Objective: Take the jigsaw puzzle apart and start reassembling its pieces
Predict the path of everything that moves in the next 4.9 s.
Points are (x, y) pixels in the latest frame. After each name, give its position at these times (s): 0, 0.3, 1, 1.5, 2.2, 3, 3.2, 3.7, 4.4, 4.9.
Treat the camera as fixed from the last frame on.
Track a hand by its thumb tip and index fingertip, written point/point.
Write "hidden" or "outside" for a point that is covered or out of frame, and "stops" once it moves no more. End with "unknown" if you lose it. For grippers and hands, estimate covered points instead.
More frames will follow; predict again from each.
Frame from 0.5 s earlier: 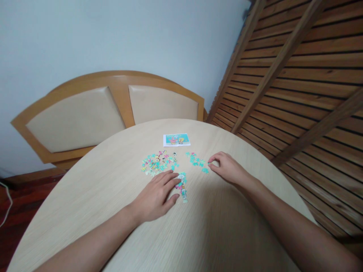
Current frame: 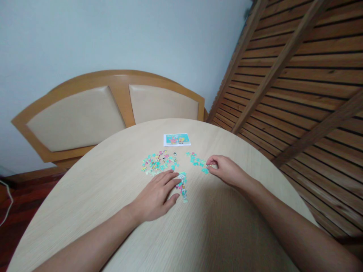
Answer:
dark teal jigsaw piece: (208, 165) (198, 167) (183, 178) (194, 177) (198, 181) (198, 181) (198, 181) (198, 181) hidden hidden
left hand: (177, 195)/(182, 182) (177, 195)/(183, 182) (180, 186)/(180, 189) (181, 195)/(186, 183) (181, 198)/(186, 187) stops
right hand: (209, 167)/(207, 166) (198, 168)/(197, 165) (183, 183)/(182, 173) (195, 174)/(191, 174) (205, 172)/(205, 169) (210, 164)/(209, 166) (204, 169)/(205, 167) (198, 174)/(198, 171) (195, 170)/(193, 169) (177, 153)/(176, 151)

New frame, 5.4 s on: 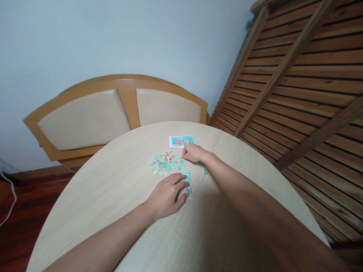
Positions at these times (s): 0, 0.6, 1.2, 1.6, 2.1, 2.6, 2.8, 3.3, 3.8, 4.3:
black and white jigsaw piece: (183, 157) (192, 168) (200, 185) hidden hidden hidden hidden hidden hidden hidden
teal and yellow jigsaw piece: hidden hidden hidden hidden (152, 162) (152, 162) (153, 163) (176, 175) (188, 186) (190, 185)
left hand: (187, 193)/(191, 187) (179, 182)/(181, 181) (162, 169)/(160, 162) (158, 165)/(158, 165) (151, 163)/(151, 163) (152, 165)/(151, 166) (153, 163)/(154, 164) (176, 172)/(177, 174) (190, 181)/(186, 187) (191, 190)/(185, 193)
right hand: (183, 157)/(183, 157) (192, 168)/(193, 170) (199, 185)/(205, 185) (200, 182)/(202, 184) (200, 181)/(201, 182) (200, 180)/(201, 182) (201, 180)/(201, 183) (195, 181)/(195, 181) (190, 192)/(186, 183) (194, 183)/(190, 182)

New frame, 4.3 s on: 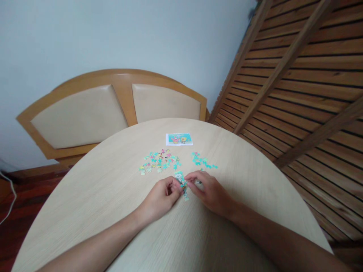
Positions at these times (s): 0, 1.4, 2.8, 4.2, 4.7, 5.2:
teal and yellow jigsaw piece: (185, 184) (186, 184) (188, 189) (189, 195) stops
left hand: (185, 190)/(180, 193) (186, 201)/(186, 179) (187, 201)/(185, 180) (173, 177)/(175, 167) (168, 175)/(167, 168) (171, 178)/(170, 164)
right hand: (189, 182)/(185, 181) (189, 182)/(185, 181) (190, 189)/(191, 187) (200, 183)/(200, 181) stops

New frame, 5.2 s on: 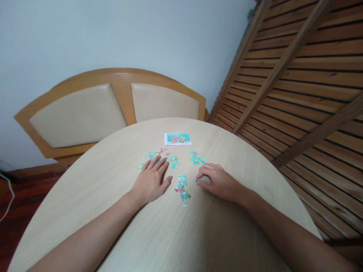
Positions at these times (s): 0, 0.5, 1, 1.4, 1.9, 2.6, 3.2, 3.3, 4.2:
multicolored jigsaw piece: hidden (169, 177) (168, 183) (169, 185) (180, 187) (181, 180) (183, 188) hidden hidden
left hand: (170, 177)/(168, 163) (170, 179)/(168, 181) (163, 186)/(169, 187) (165, 186)/(169, 187) (178, 188)/(183, 192) (178, 179)/(176, 181) (157, 167)/(158, 163) (155, 167)/(157, 165) (152, 170)/(154, 170)
right hand: (198, 182)/(199, 181) (199, 181)/(200, 181) (199, 180)/(199, 181) (199, 180)/(199, 181) (197, 179)/(196, 177) (188, 187)/(186, 186) (184, 193)/(184, 193) (187, 185)/(188, 187) (195, 174)/(198, 175)

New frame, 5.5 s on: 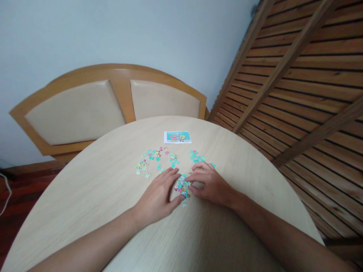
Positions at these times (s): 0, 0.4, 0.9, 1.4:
right hand: (190, 187)/(186, 183) (188, 190)/(183, 184) (186, 191)/(182, 186) (185, 191)/(184, 191)

